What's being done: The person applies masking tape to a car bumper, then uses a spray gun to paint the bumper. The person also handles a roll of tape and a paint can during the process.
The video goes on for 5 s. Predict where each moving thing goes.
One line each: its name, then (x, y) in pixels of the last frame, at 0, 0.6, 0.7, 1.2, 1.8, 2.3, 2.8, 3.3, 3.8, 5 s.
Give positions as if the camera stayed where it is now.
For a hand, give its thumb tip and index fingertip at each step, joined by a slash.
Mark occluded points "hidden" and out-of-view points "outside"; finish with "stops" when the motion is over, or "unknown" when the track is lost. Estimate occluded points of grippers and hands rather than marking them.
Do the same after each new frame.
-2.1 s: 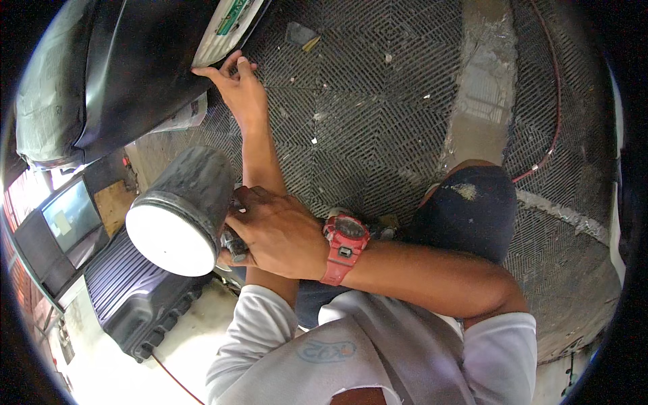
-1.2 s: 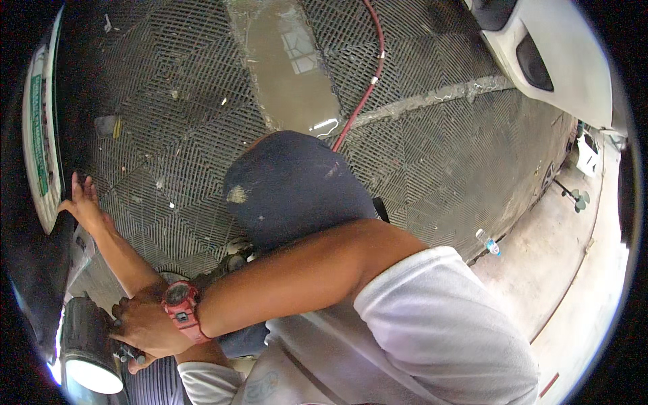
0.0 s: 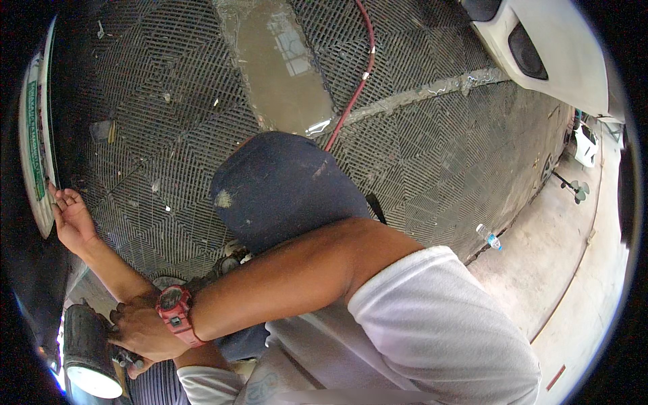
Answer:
metal spray gun with white-lidded cup: (99, 351) (98, 350) (106, 358) (95, 342) (90, 347) (114, 347) (118, 348) (121, 346) (116, 353) (117, 342)
left hand: (56, 206)/(53, 188) (53, 210)/(51, 188) (58, 213)/(58, 188) (59, 208)/(58, 198) (57, 211)/(53, 217) (84, 204)/(62, 222) (66, 194)/(56, 211) (60, 194)/(53, 192) (64, 214)/(46, 235) (86, 168)/(56, 175)
right hand: (140, 381)/(116, 337) (139, 376)/(118, 337) (151, 378)/(125, 338) (135, 372)/(110, 328) (136, 378)/(111, 333) (147, 378)/(122, 333) (149, 376)/(129, 335) (155, 374)/(132, 333) (152, 381)/(128, 338) (149, 364)/(128, 326)

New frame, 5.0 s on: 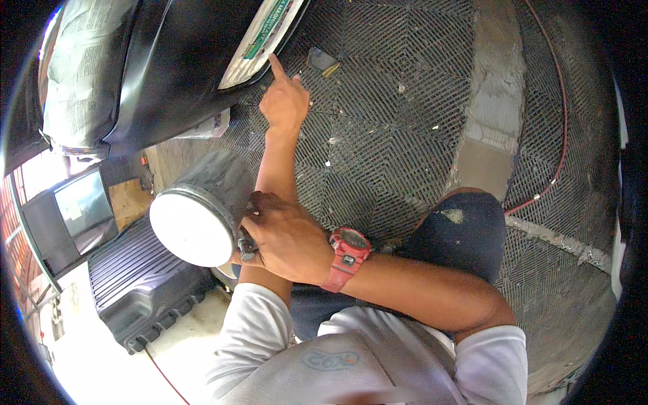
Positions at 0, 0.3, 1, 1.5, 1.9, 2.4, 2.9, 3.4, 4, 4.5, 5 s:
metal spray gun with white-lidded cup: (218, 218) (218, 206) (214, 209) (211, 210) (210, 214) (212, 213) (213, 211) (213, 210) (214, 213) (224, 209) (255, 157)
left hand: (298, 79)/(265, 57) (290, 80)/(260, 54) (277, 83)/(254, 57) (267, 88)/(248, 72) (271, 86)/(248, 73) (260, 69)/(249, 61) (259, 69)/(243, 63) (257, 73)/(233, 77) (264, 68)/(250, 64) (275, 91)/(273, 81) (309, 220)/(322, 204)
right hand: (229, 257)/(242, 217) (221, 253)/(244, 208) (217, 259)/(234, 209) (219, 256)/(230, 206) (220, 258)/(229, 211) (215, 265)/(233, 211) (224, 259)/(236, 212) (215, 264)/(232, 210) (219, 265)/(234, 214) (224, 259)/(241, 213) (245, 194)/(250, 171)

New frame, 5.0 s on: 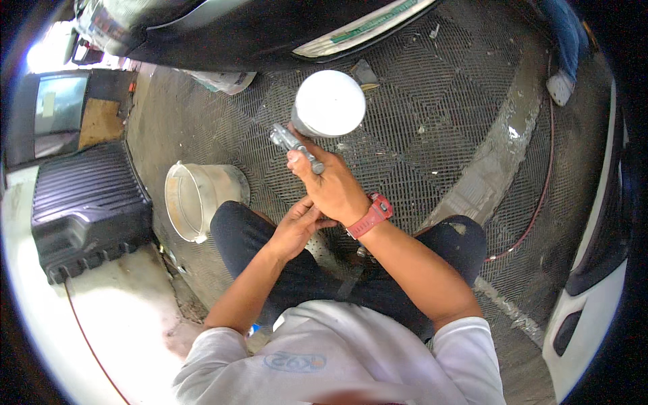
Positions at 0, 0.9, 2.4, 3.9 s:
metal spray gun with white-lidded cup: (309, 127) (322, 133) (324, 131) (336, 101)
left hand: (317, 206)/(332, 196) (348, 199)/(352, 202) (350, 197)/(357, 192) (314, 35)/(336, 4)
right hand: (290, 155)/(289, 137) (311, 146)/(314, 139) (314, 142)/(318, 155) (302, 122)/(332, 82)

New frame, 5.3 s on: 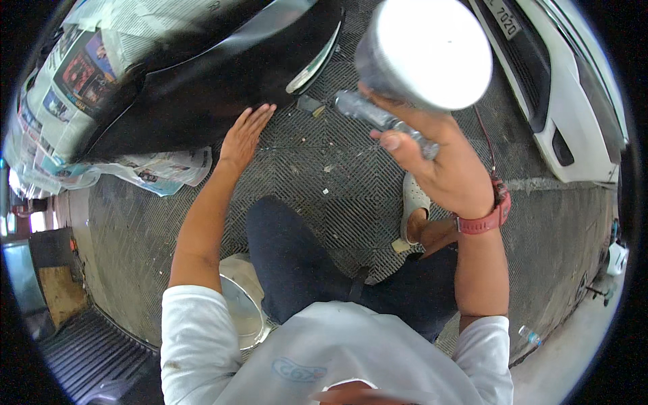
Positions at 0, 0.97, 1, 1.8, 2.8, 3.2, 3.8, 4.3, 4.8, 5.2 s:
metal spray gun with white-lidded cup: (395, 91) (402, 205) (405, 205) (513, 153) hidden hidden hidden hidden hidden hidden
red air hose: (488, 142) (513, 175) (514, 170) (580, 161) (604, 149) (590, 90) hidden hidden hidden hidden
left hand: (260, 136)/(275, 108) (336, 180)/(327, 157) (338, 179)/(328, 157) (387, 242)/(381, 224) (590, 142)/(582, 134) (559, 58)/(553, 53) unknown
right hand: (376, 139)/(367, 105) (396, 233)/(397, 210) (398, 234)/(398, 212) (506, 179)/(495, 164) unknown

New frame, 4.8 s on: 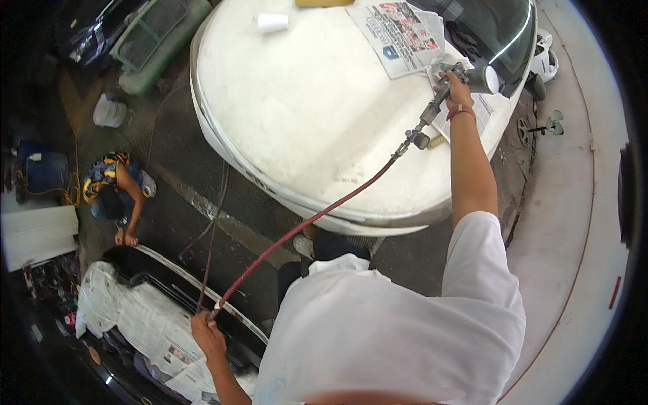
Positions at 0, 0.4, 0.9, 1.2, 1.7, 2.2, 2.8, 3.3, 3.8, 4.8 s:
metal spray gun with white-lidded cup: (458, 79) (430, 41) (428, 29) (427, 27) (421, 29) stops
red air hose: (238, 283) (240, 245) (230, 232) (217, 222) (211, 180) (215, 163) (207, 136) (195, 133) (200, 162) (215, 195)
white plastic cup: (272, 22) (272, 22) (272, 22) (272, 22) (284, 47) outside stops
masking tape roll with yellow core: hidden hidden hidden hidden outside outside (234, 12) (222, 119) (228, 150) (225, 184)
left hand: (211, 315)/(208, 315) (216, 283)/(213, 286) (211, 255)/(209, 260) (197, 244)/(194, 248) (188, 194)/(183, 198) (197, 172)/(193, 177) (189, 148)/(191, 144) (178, 157)/(177, 147) (186, 196)/(175, 178) (195, 222)/(194, 213)
right hand: (446, 70)/(444, 69) (420, 35)/(419, 36) (415, 25)/(415, 29) (417, 28)/(428, 38) (293, 51)/(287, 38) outside (248, 21)/(246, 26) (227, 142)/(228, 140) (218, 179)/(210, 164) (242, 194)/(234, 197)

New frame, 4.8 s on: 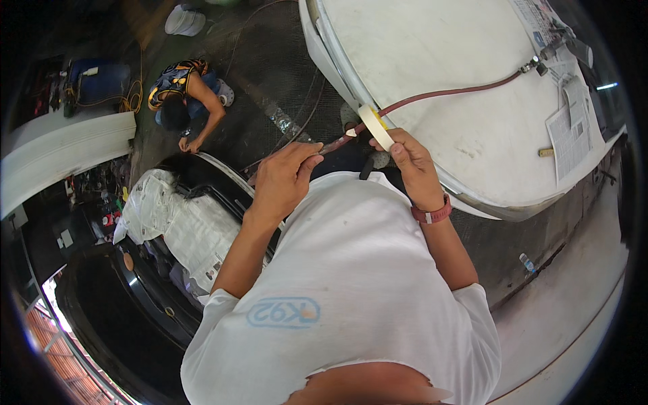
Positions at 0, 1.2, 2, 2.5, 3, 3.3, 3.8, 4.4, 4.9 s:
red air hose: (350, 133) (353, 116) (358, 120) (352, 118) (354, 111) (348, 107) (354, 89) (342, 99) (336, 111)
masking tape roll with yellow core: (376, 128) (354, 158) (347, 162) (339, 166) (337, 162) (347, 145) (364, 121) (541, 92) (505, 88)
left hand: (319, 158)/(318, 147) (330, 156)/(337, 138) (342, 163)/(342, 153) (349, 154)/(347, 145) (348, 148)/(346, 142) (343, 150)/(343, 138) (340, 137)/(330, 133) (320, 133)/(316, 118) (325, 132)/(320, 122)
right hand: (391, 144)/(375, 143) (372, 176)/(362, 172) (375, 169)/(375, 169) (381, 146)/(382, 149) (383, 141)/(383, 143) (379, 143)/(377, 142) (353, 160)/(369, 112) (525, 81)/(542, 93) (261, 77)/(263, 54)

